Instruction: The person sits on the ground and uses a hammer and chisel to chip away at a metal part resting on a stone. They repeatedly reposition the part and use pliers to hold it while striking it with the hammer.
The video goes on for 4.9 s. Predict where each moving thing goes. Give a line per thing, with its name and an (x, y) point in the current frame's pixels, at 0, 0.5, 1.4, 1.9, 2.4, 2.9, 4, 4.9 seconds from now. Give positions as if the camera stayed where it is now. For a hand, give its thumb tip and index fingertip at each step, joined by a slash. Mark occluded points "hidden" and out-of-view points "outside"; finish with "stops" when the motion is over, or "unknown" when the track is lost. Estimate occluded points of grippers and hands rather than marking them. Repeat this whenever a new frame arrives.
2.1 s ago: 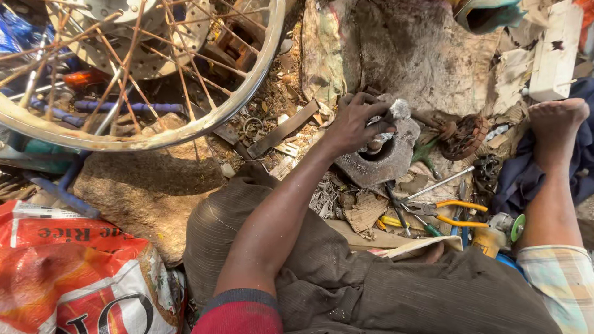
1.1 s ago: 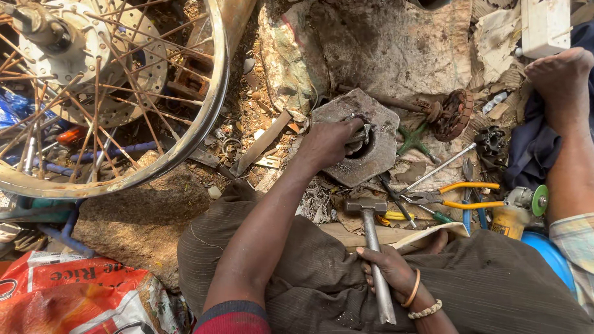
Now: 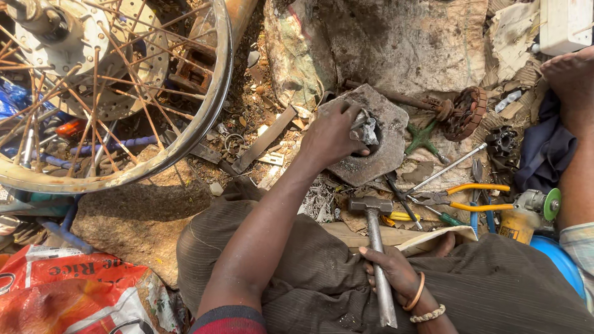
steel-handled hammer: (376, 247) (380, 247) (384, 245) (406, 237) (443, 131) (570, 161) hidden outside
steel chisel with mushroomed head: (351, 121) (355, 104) (360, 100) (374, 107) (378, 113) (396, 108) (380, 119) (362, 111)
left hand: (363, 149)/(358, 109) (369, 114)/(361, 95) (368, 105)/(361, 86) (382, 119)/(380, 108) (388, 120)/(389, 108) (399, 120)/(397, 102) (387, 132)/(389, 116) (374, 125)/(368, 113)
right hand: (362, 249)/(365, 257) (365, 248)/(369, 257) (378, 233)/(368, 233) (403, 235)/(400, 239) (447, 143)/(453, 141) (518, 102)/(514, 104) (528, 73)/(542, 77) (499, 91)/(530, 86)

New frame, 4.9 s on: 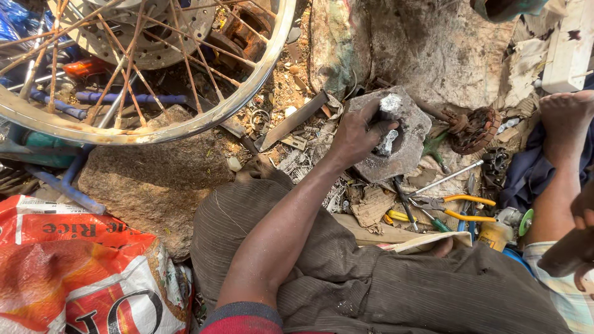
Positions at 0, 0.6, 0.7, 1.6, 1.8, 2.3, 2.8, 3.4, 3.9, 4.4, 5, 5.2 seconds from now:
steel-handled hammer: (571, 250) hidden hidden (458, 236) (488, 211) outside (472, 171) (559, 153) (494, 134) (473, 141) (455, 147) (451, 149)
steel chisel with mushroomed head: (386, 111) (400, 121) (403, 121) (395, 101) (404, 106) (414, 110) (397, 113) (398, 110) (398, 109) (407, 110) (405, 107) (398, 103)
left hand: (396, 126)/(390, 114) (406, 131)/(405, 115) (408, 130)/(409, 111) (406, 115)/(399, 111) (409, 119)/(409, 110) (416, 124)/(420, 108) (407, 122)/(409, 101) (405, 126)/(403, 111) (405, 123)/(405, 108) (408, 123)/(406, 105) (407, 125)/(401, 107) (408, 120)/(407, 103)
right hand: (514, 115)/(539, 116) (524, 101)/(547, 106) (519, 103)/(539, 106) (439, 247)/(443, 250) (476, 221)/(471, 221) (512, 127)/(528, 130) (452, 178)/(464, 178) (504, 173)/(512, 185) (459, 161)/(474, 159) (546, 107)/(539, 119) (562, 95)/(554, 107) (474, 171)/(475, 182)

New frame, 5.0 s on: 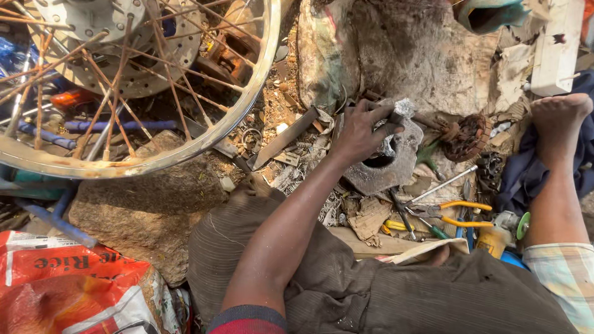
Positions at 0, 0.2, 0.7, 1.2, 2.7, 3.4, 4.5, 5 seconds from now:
steel-handled hammer: (448, 155) (444, 157) hidden hidden (461, 126) (485, 146) (369, 247) (373, 250)
steel chisel with mushroomed head: (396, 116) (389, 112) (397, 116) (396, 107) (389, 116) (391, 112) (376, 142) (381, 116)
left hand: (399, 134)/(393, 116) (400, 129)/(399, 112) (401, 133)/(395, 110) (401, 125)/(392, 105) (397, 127)/(394, 111) (397, 127)/(393, 112) (382, 156)/(363, 146) (392, 126)/(390, 107)
right hand: (551, 99)/(543, 110) (468, 178)/(470, 189) (524, 120)/(519, 128) (557, 98)/(551, 106) (466, 156)/(486, 153) (457, 182)/(469, 188) (355, 259)/(362, 264) (361, 256)/(368, 262)

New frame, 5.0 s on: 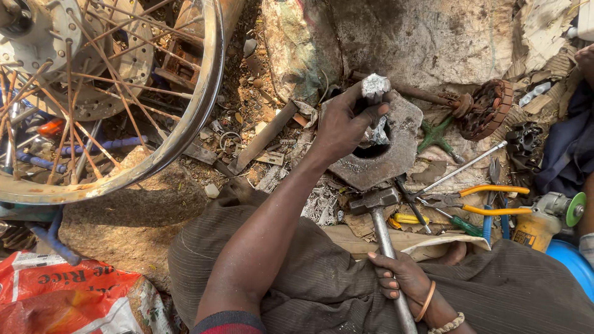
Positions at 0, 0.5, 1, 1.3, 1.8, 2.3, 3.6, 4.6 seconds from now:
steel-handled hammer: (385, 246) (387, 245) (392, 243) outside (492, 93) outside (478, 113) hidden
steel chisel with mushroomed head: (373, 97) (368, 96) (382, 95) (393, 86) (399, 96) (402, 94) (392, 97) (396, 95)
left hand: (386, 107)/(384, 85) (383, 106)/(382, 88) (387, 107)/(385, 87) (396, 101)/(393, 79) (403, 107)/(405, 89) (401, 111)/(402, 89) (401, 113)/(401, 98) (397, 111)/(396, 95)
right hand: (372, 253)/(380, 259) (377, 251)/(380, 255) (384, 241)/(381, 246) (545, 79)/(574, 66) (509, 130)/(514, 124) (540, 96)/(537, 94) (522, 145)/(521, 148) (556, 80)/(580, 76)

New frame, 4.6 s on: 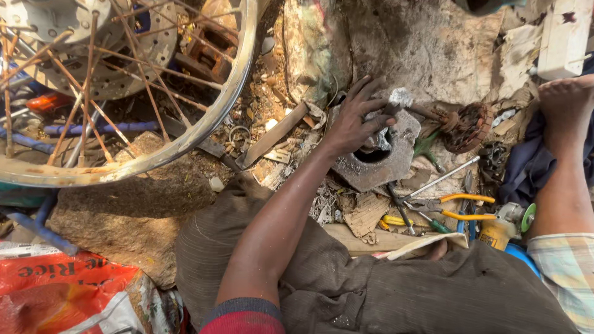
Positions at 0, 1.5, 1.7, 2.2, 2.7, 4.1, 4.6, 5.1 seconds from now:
steel chisel with mushroomed head: (393, 108) (377, 142) (374, 153) (377, 172) (377, 147) (361, 99) (361, 97) (362, 95)
chipped silvery metal part: (378, 140) hidden (363, 130) (356, 139) (360, 110) (377, 134) (375, 150) (370, 142)
left hand: (393, 122)/(391, 107) (369, 155)/(362, 139) (366, 150)/(364, 146) (368, 160)/(369, 158) (364, 136)/(369, 130) (373, 109)/(355, 94) (379, 107)/(354, 100) (377, 104)/(356, 98)
right hand: (521, 109)/(539, 108) (358, 258)/(357, 264) (352, 258)/(350, 265) (349, 259)/(349, 270) (343, 267)/(345, 284) (363, 165)/(392, 121) (366, 172)/(394, 135) (386, 165)/(372, 127)

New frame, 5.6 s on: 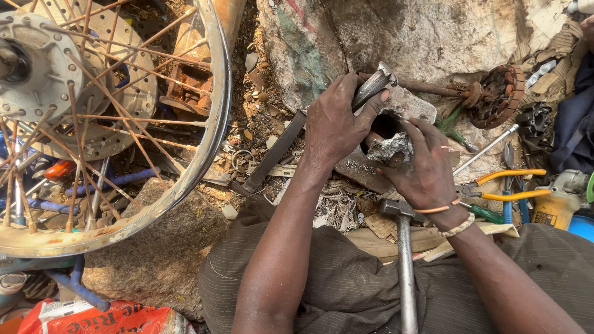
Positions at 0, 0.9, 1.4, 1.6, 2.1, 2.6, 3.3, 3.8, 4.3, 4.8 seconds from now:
steel-handled hammer: (406, 257) (406, 262) (404, 253) (407, 255) (425, 258) (561, 256) outside outside outside outside
steel chisel with mushroomed head: (368, 89) (415, 129) (430, 179) (425, 170) (440, 151) (442, 144) (396, 88) (409, 84) (405, 92) (398, 90)
left hand: (389, 96)/(367, 87) (427, 151)/(420, 134) (445, 178)/(453, 162) (447, 171)/(470, 160) (444, 155)/(464, 140) (434, 138)/(447, 133) (416, 99)/(425, 96) (422, 99)/(435, 87) (419, 105)/(435, 103) (415, 108)/(435, 100)
right hand: (380, 173)/(404, 124) (383, 277)/(404, 241) (390, 224)/(384, 226) (452, 144)/(461, 140) (545, 52)/(569, 37) (574, 37)/outside (539, 197)/(554, 185) outside outside (576, 89)/outside

